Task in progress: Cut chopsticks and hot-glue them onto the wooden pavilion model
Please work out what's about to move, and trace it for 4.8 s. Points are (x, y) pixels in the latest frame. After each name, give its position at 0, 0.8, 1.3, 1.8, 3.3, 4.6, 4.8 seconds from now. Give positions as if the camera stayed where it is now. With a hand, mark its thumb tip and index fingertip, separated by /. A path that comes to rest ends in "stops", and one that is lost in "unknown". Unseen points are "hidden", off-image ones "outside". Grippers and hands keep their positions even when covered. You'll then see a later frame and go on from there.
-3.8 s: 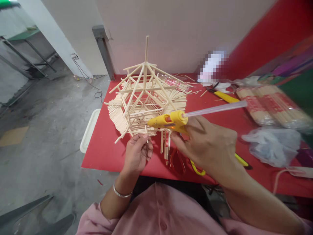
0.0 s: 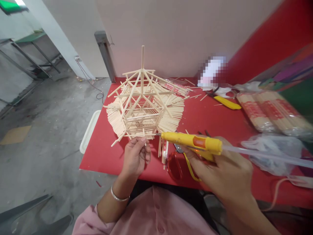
yellow hot glue gun: (198, 143) (213, 136) (205, 163) (226, 128) stops
scissors with red and yellow handles: (183, 160) (183, 160) (183, 160) (183, 160) (183, 160) (187, 161) (190, 158)
left hand: (147, 137)/(146, 143) (143, 138)/(148, 144) (158, 160)/(160, 145) (172, 182)/(170, 180) (146, 163)/(146, 165) (157, 166)/(160, 168) (166, 168)/(167, 162)
right hand: (187, 147)/(192, 141) (205, 144)/(220, 157) (210, 168)/(207, 170) (224, 127)/(224, 134) (191, 165)/(186, 169) (188, 172)/(192, 155) (189, 167)/(190, 152)

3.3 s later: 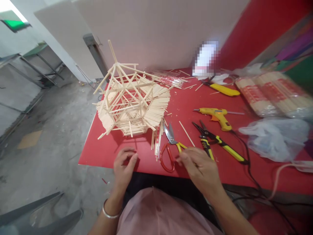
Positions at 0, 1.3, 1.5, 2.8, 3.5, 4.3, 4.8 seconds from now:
scissors with red and yellow handles: (174, 144) (179, 152) (182, 150) (185, 145) stops
left hand: (137, 155)/(137, 158) (148, 158)/(151, 160) (158, 160)/(159, 154) (146, 141)/(143, 133) (146, 143)/(148, 141) stops
right hand: (178, 154)/(175, 159) (181, 163)/(185, 146) (181, 158)/(183, 144) (155, 140)/(153, 138) (167, 123)/(168, 121) (166, 124)/(167, 121) (163, 124)/(163, 122)

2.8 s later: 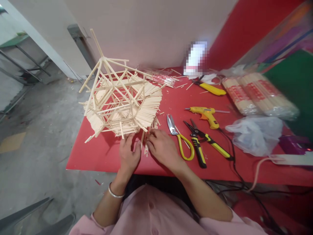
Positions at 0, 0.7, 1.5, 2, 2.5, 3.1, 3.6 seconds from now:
wooden chopstick: hidden hidden hidden hidden (157, 139) (159, 152) (156, 159)
left hand: (138, 141)/(135, 133) (138, 143)/(140, 141) (139, 143)/(141, 143) (140, 144)/(142, 142) (152, 152)/(151, 143) (155, 160)/(157, 160) (147, 167)/(149, 170)
right hand: (147, 140)/(146, 138) (159, 122)/(160, 120) (158, 123)/(159, 120) (155, 123)/(155, 121) (155, 120)/(156, 115) (159, 151)/(160, 150) (166, 149)/(162, 150)

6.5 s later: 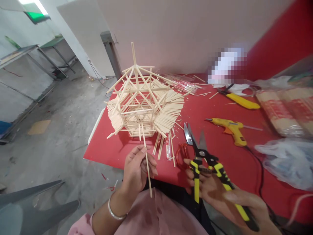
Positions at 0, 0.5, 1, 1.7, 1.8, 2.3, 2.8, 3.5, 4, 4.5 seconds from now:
black and yellow snips: hidden (194, 161) (183, 161) (168, 163) stops
left hand: (146, 147)/(149, 149) (144, 144)/(146, 149) (144, 142)/(145, 152) (144, 141)/(145, 157) (144, 142)/(146, 157) (143, 141)/(145, 154) (144, 142)/(144, 155) (143, 142)/(147, 151) stops

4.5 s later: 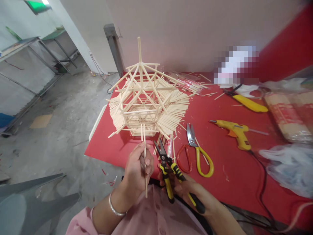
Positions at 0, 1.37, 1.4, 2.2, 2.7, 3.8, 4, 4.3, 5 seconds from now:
black and yellow snips: (169, 166) (177, 183) (177, 183) (178, 183) (180, 181) (193, 185) (202, 184) (199, 189) (236, 163)
wooden chopstick: (145, 161) (160, 163) (160, 164) (165, 163) (165, 163) (161, 158) (165, 145) (173, 153) (163, 160)
left hand: (145, 142)/(149, 149) (163, 166)/(162, 172) (163, 165)/(162, 172) (164, 166)/(163, 175) (164, 167)/(159, 179) (163, 159)/(166, 161) (167, 147)/(169, 143) (174, 157)/(177, 144) (167, 162)/(169, 160)
right hand: (176, 188)/(164, 175) (190, 208)/(167, 169) (189, 208)/(167, 169) (187, 206)/(172, 169) (190, 206)/(173, 168) (203, 212)/(181, 187) (214, 213)/(187, 181) (223, 224)/(183, 190) (208, 161)/(214, 151)

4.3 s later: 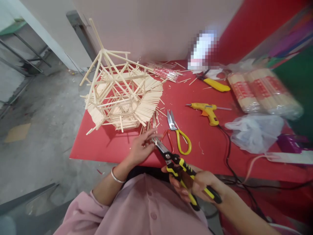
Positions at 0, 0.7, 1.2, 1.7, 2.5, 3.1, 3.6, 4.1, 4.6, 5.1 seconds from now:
scissors with red and yellow handles: (176, 132) (176, 132) (176, 133) (171, 156) (163, 160) (163, 160) (172, 159) (177, 140) stops
black and yellow snips: (176, 165) (204, 138) stops
wooden chopstick: (155, 139) (146, 147) (143, 147) (149, 147) (145, 148) (144, 149) (149, 148) (139, 145) (146, 146) (137, 146)
left hand: (155, 143)/(157, 131) (149, 148)/(152, 146) (146, 147)/(144, 147) (150, 148)/(151, 147) (146, 149)/(150, 153) (145, 149)/(150, 154) (151, 148)/(154, 152) (139, 145)/(140, 145) (145, 151)/(145, 147) (133, 143)/(137, 146)
right hand: (196, 189)/(165, 170) (184, 141)/(189, 131) (178, 144)/(183, 127) (166, 162)/(170, 151) (158, 168)/(163, 153) (157, 169)/(162, 154) (167, 161)/(169, 152) (174, 147)/(176, 141) (152, 153)/(147, 152) (147, 147)/(141, 148)

